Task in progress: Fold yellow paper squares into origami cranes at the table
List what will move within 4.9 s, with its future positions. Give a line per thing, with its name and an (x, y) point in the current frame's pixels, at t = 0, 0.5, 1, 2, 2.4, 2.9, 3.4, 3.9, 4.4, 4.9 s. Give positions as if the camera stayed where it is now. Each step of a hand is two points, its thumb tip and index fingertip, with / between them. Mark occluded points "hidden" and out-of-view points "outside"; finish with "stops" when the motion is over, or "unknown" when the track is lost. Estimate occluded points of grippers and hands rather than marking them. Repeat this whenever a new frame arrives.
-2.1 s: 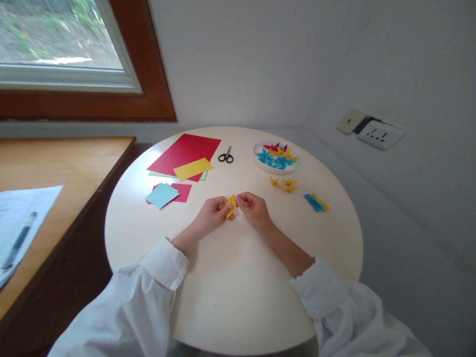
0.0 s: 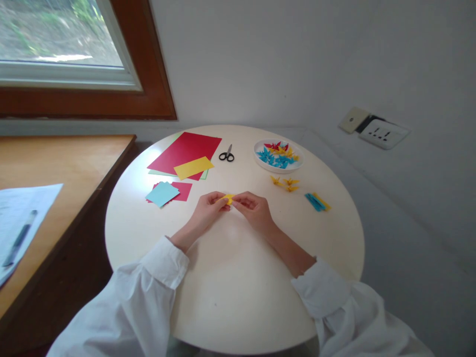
left hand: (231, 200)/(230, 202) (235, 202)/(233, 199) (235, 202)/(233, 199) (233, 200)/(230, 199) (230, 200)/(229, 199) (231, 201)/(229, 201) (231, 201)/(229, 200) (233, 202)/(232, 202) (235, 201)/(230, 197) (237, 199)/(230, 214)
right hand: (232, 204)/(231, 201) (235, 200)/(236, 200) (234, 200)/(235, 200) (234, 200)/(234, 200) (234, 200)/(234, 200) (234, 201)/(234, 201) (233, 200)/(243, 195) (234, 196)/(240, 204) (235, 197)/(242, 211) (235, 196)/(242, 211)

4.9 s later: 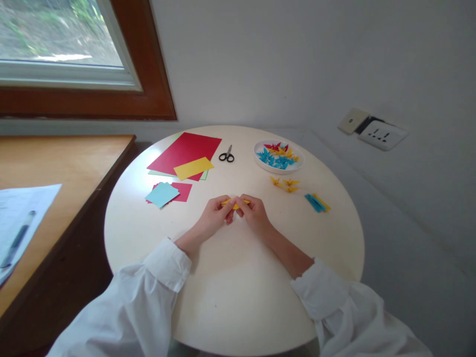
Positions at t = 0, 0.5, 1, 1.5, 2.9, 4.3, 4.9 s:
partly folded yellow paper crane: (235, 204) (235, 203) (235, 201) (236, 200) (233, 206) (229, 198) (231, 195)
left hand: (237, 200)/(231, 215) (234, 199)/(227, 212) (232, 197)/(225, 210) (231, 196)/(223, 208) (238, 200)/(232, 214) (231, 199)/(230, 197) (234, 201)/(232, 200)
right hand: (236, 196)/(242, 212) (236, 195)/(243, 212) (239, 194)/(246, 210) (240, 193)/(247, 210) (235, 196)/(239, 214) (234, 202)/(233, 200) (234, 202)/(234, 200)

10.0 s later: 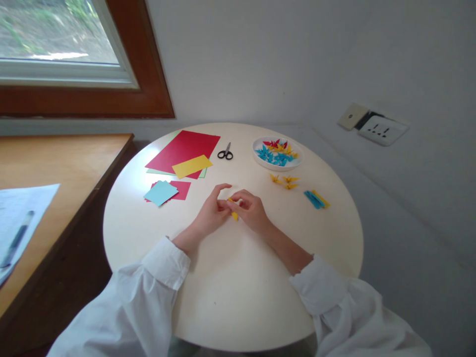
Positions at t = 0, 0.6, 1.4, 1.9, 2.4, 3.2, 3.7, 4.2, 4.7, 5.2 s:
partly folded yellow paper crane: (234, 211) (233, 208) (234, 204) (232, 197) (228, 201) (228, 201) (230, 199) stops
left hand: (237, 209)/(232, 190) (239, 204)/(233, 191) (238, 204)/(233, 197) (231, 198)/(228, 197) (230, 200)/(231, 200) (232, 206)/(231, 203) stops
right hand: (229, 203)/(230, 203) (232, 198)/(235, 201) (235, 195)/(239, 203) (242, 189)/(237, 195) (229, 204)/(226, 201) (231, 205)/(229, 206) (232, 202)/(232, 202) stops

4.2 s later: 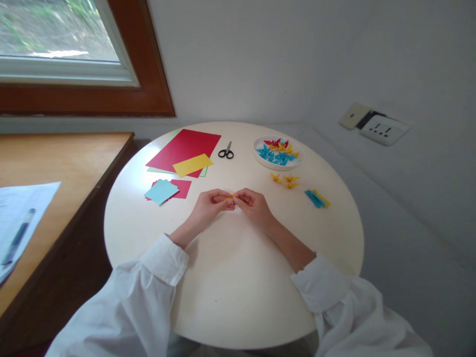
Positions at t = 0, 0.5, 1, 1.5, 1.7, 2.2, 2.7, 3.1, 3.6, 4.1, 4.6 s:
left hand: (237, 202)/(235, 200) (238, 202)/(235, 199) (235, 202)/(233, 200) (235, 199)/(227, 197) (236, 200)/(226, 197) (237, 199)/(230, 197) (237, 203)/(233, 201) (235, 204)/(234, 209) (239, 209)/(237, 211) (238, 207)/(240, 209) (236, 205)/(235, 213)

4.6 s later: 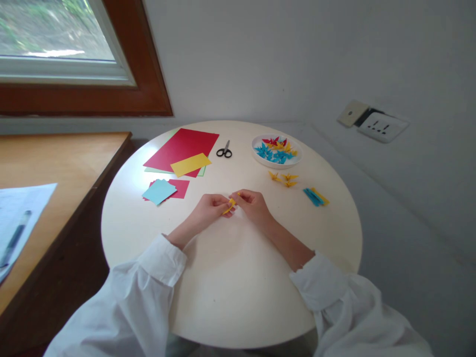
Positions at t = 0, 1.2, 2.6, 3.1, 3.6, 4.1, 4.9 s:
partly folded yellow paper crane: (232, 204) (235, 202) (235, 197) (228, 180) (225, 174) stops
left hand: (234, 204)/(233, 212) (238, 204)/(236, 211) (234, 202)/(232, 204) (228, 188)/(226, 188) (226, 176)/(224, 176) stops
right hand: (231, 195)/(231, 201) (231, 195)/(240, 211) (235, 192)/(242, 207) (231, 188)/(235, 189) (228, 178)/(229, 179) stops

